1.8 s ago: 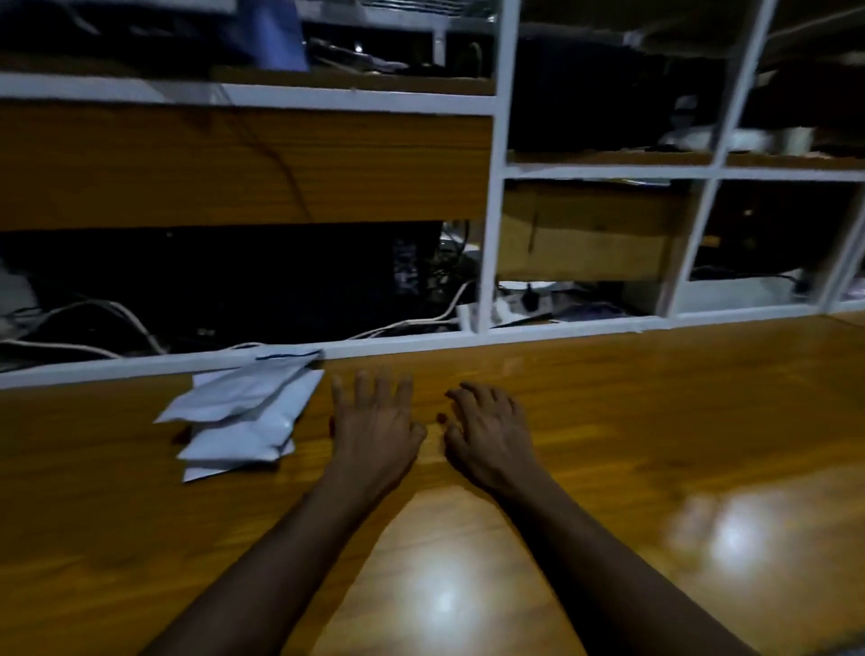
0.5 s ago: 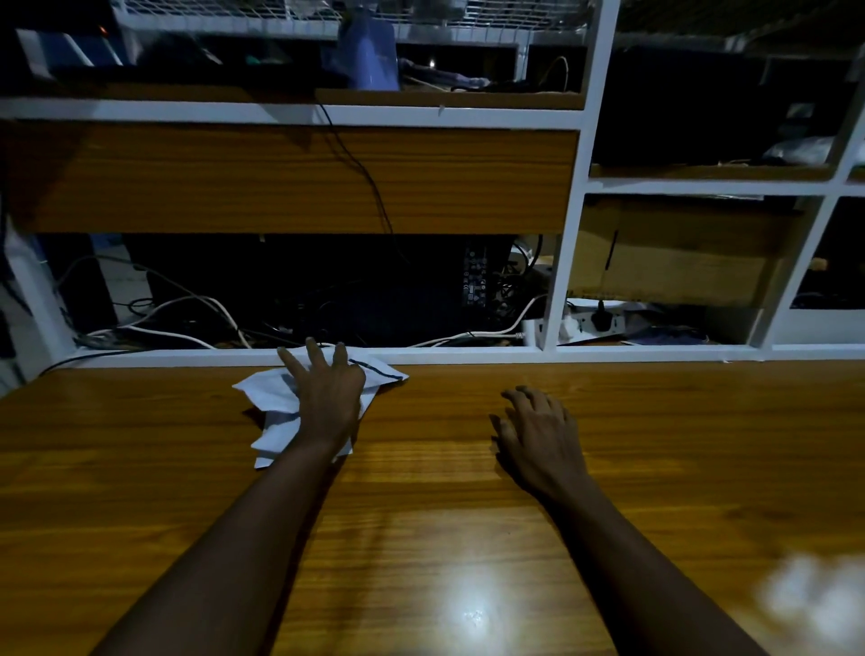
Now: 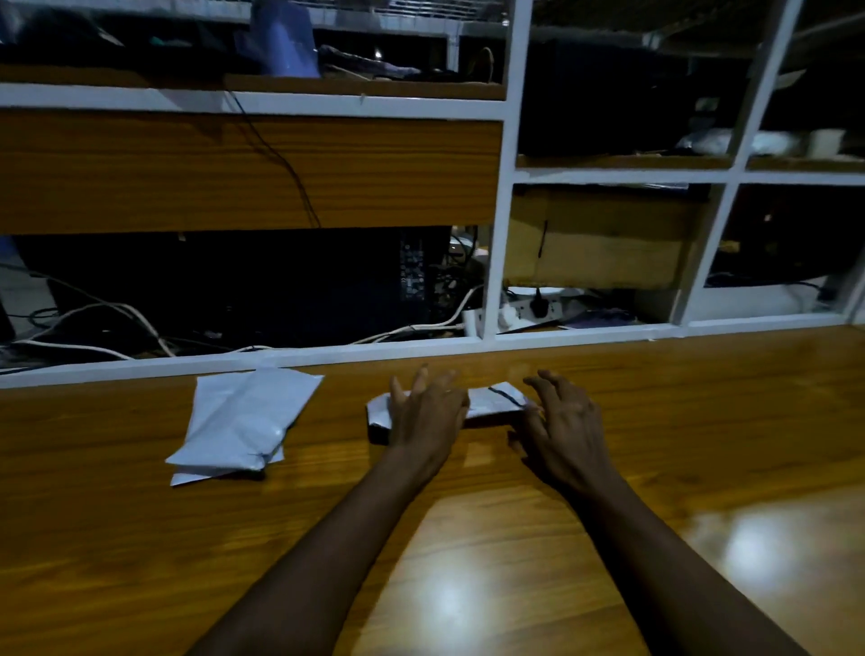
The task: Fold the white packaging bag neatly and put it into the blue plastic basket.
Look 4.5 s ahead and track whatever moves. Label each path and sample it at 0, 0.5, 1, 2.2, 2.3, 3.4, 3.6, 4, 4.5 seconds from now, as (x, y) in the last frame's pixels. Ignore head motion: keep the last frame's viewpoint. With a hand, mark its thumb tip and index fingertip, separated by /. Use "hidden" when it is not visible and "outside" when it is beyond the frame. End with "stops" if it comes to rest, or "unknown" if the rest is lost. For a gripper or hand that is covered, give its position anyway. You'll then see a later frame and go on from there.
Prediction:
white packaging bag with black strip: (449, 404) (530, 410) (518, 410) (531, 409) (531, 410) (539, 411) (538, 411) (534, 410) (530, 420)
left hand: (465, 399)/(466, 402) (522, 439)/(520, 394) (486, 421)/(494, 386) (513, 403)/(510, 377) (513, 403)/(511, 378) (534, 401)/(523, 379) (526, 400)/(514, 380) (500, 394)/(488, 379) (508, 403)/(501, 379)
right hand: (517, 436)/(527, 401) (550, 422)/(555, 394) (545, 426)/(550, 390) (534, 404)/(549, 383) (551, 404)/(563, 383) (563, 413)/(568, 386) (563, 412)/(565, 387) (565, 412)/(567, 387) (542, 418)/(555, 383)

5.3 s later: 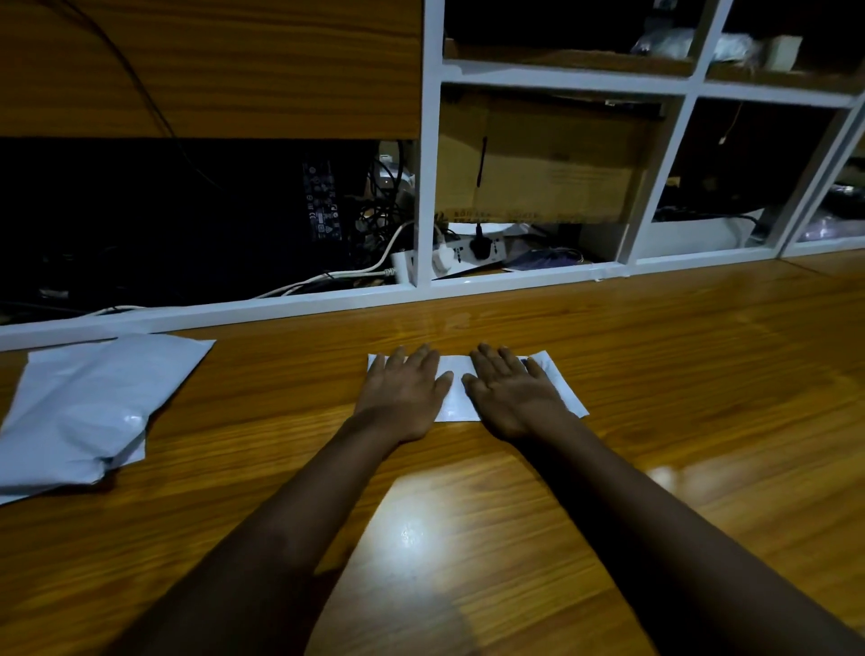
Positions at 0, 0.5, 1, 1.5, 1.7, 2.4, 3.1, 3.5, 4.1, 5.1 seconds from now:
left hand: (446, 374)/(434, 344) (434, 371)/(419, 342) (444, 364)/(443, 342) (456, 389)/(456, 349) (455, 402)/(451, 353) (440, 374)/(401, 324) (438, 357)/(401, 345) (428, 348)/(422, 327) (463, 392)/(459, 350) (465, 449)/(463, 395)
right hand: (471, 380)/(476, 349) (491, 376)/(498, 346) (498, 359)/(497, 331) (457, 397)/(458, 350) (461, 405)/(466, 348) (518, 385)/(530, 363) (479, 359)/(515, 344) (517, 364)/(530, 352) (466, 396)/(484, 349) (501, 451)/(499, 400)

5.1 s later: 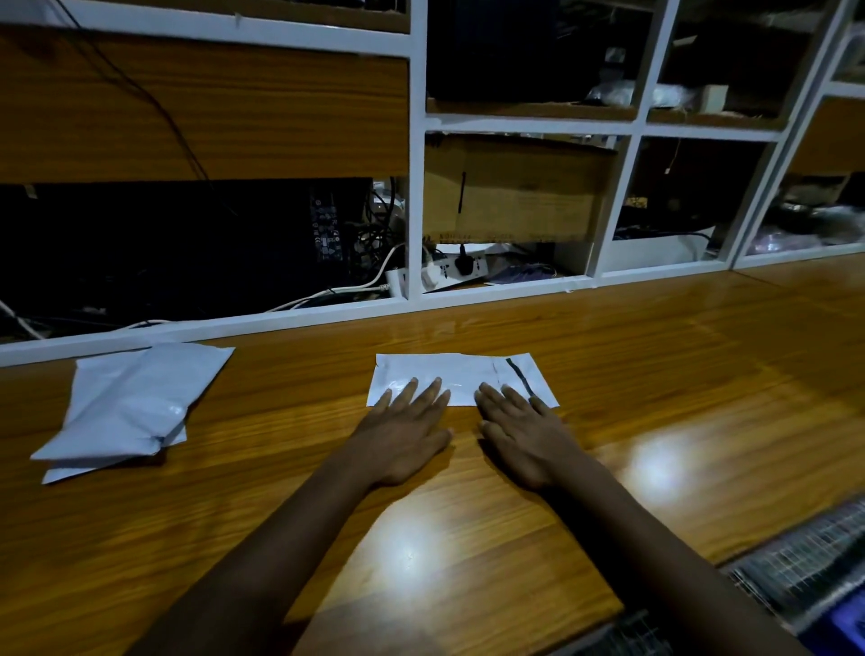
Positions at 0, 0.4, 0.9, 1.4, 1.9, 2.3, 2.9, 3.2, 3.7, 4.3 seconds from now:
white packaging bag with black strip: (458, 380) (459, 379) (458, 379) (454, 378) (459, 377) (461, 378) (462, 375) (470, 371) (617, 365) outside
left hand: (450, 428)/(448, 386) (408, 417)/(399, 378) (447, 376)/(440, 343) (404, 368)/(395, 345) (441, 420)/(442, 383) (438, 407)/(439, 385) (441, 405)/(437, 391) (437, 388)/(434, 389) (589, 326)/(578, 332) outside
right hand: (478, 427)/(478, 390) (515, 419)/(519, 403) (459, 374)/(462, 350) (510, 372)/(515, 352) (498, 419)/(487, 388) (497, 405)/(495, 400) (503, 395)/(497, 379) (507, 381)/(509, 372) (660, 338)/(653, 355) outside

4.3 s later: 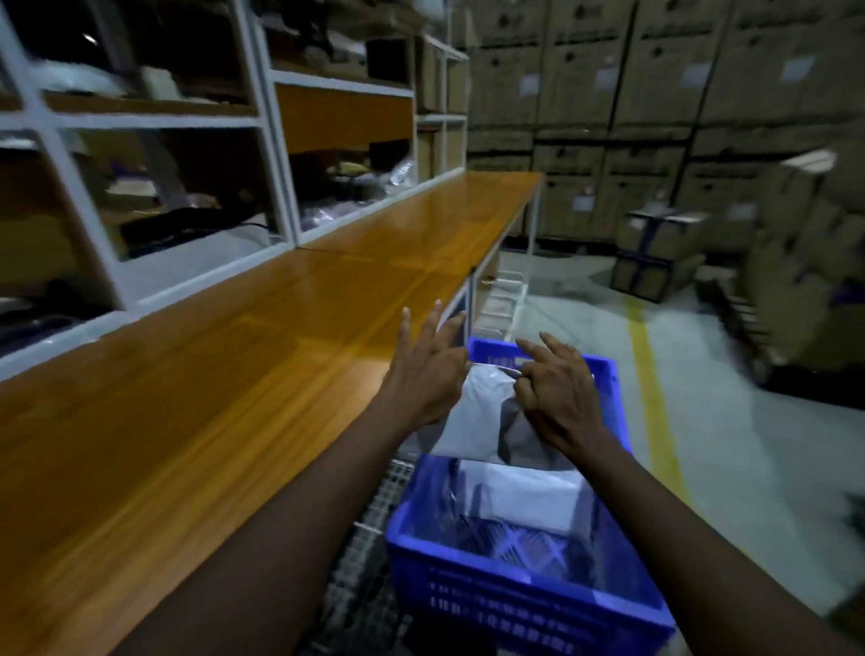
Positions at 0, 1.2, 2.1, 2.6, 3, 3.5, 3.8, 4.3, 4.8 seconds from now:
white packaging bag with black strip: (492, 417) (516, 491) (517, 494) (517, 494) hidden hidden hidden hidden hidden
left hand: (464, 361)/(458, 366) (491, 505)/(506, 430) (488, 430)/(483, 376) (261, 393)/(218, 326) unknown
right hand: (523, 380)/(524, 395) (523, 507)/(536, 430) (507, 437)/(526, 392) (263, 392)/(282, 355) unknown

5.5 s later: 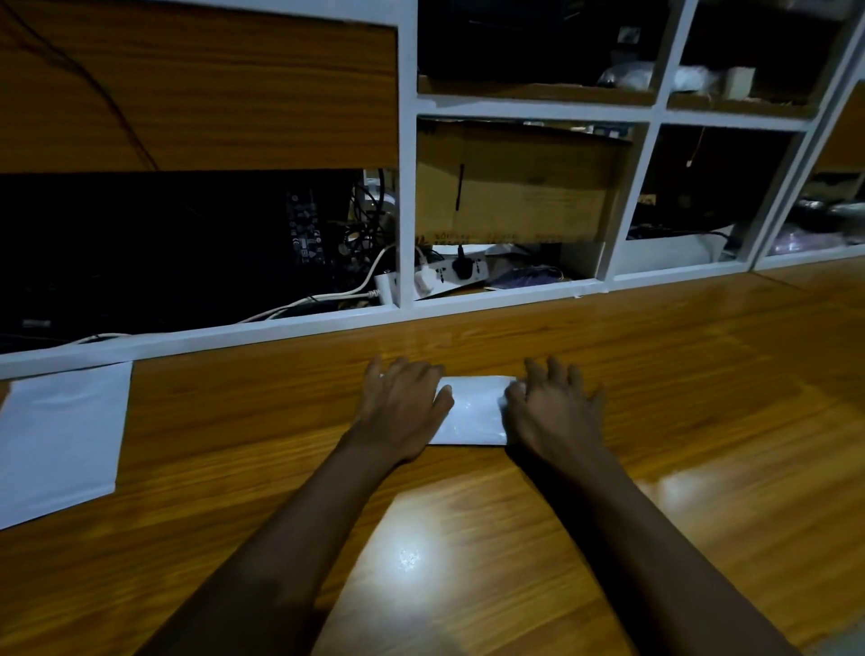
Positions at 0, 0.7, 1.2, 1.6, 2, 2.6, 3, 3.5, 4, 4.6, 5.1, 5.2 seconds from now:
white packaging bag: (473, 411) (465, 413) (466, 412) (467, 415) (467, 419) (464, 423) (462, 425) (460, 422) (461, 424) (463, 428) (463, 427) (463, 421)
left hand: (448, 386)/(441, 374) (471, 405)/(459, 373) (460, 398)/(455, 370) (460, 402)/(463, 372) (461, 399)/(458, 371) (436, 405)/(430, 376) (422, 403)/(418, 377) (462, 412)/(468, 378) (452, 406)/(447, 377) (415, 410)/(408, 380) (458, 416)/(461, 367) (461, 414)/(467, 382)
right hand: (509, 395)/(528, 373) (474, 415)/(484, 400) (470, 402)/(481, 386) (473, 410)/(486, 403) (469, 400)/(480, 387) (492, 411)/(507, 414) (506, 405)/(514, 381) (466, 404)/(467, 391) (480, 416)/(496, 419) (517, 414)/(526, 387) (468, 411)/(473, 388) (470, 410)/(476, 413)

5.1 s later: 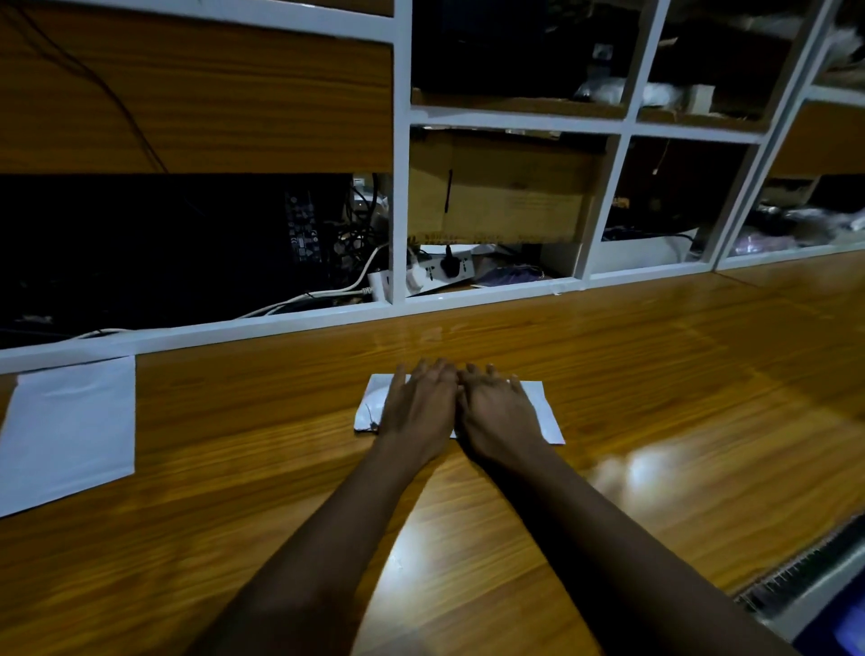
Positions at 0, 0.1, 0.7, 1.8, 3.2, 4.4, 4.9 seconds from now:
white packaging bag: (457, 408) (456, 404) (456, 406) (462, 403) (462, 397) (502, 382) (839, 435)
left hand: (450, 401)/(452, 357) (453, 400)/(458, 371) (427, 387)/(425, 364) (417, 396)/(404, 366) (441, 382)/(432, 376) (476, 373)/(473, 371) (783, 377)/(785, 364)
right hand: (459, 396)/(464, 377) (461, 396)/(466, 400) (490, 391)/(496, 384) (521, 399)/(528, 376) (468, 383)/(483, 395) (514, 399)/(528, 371) outside

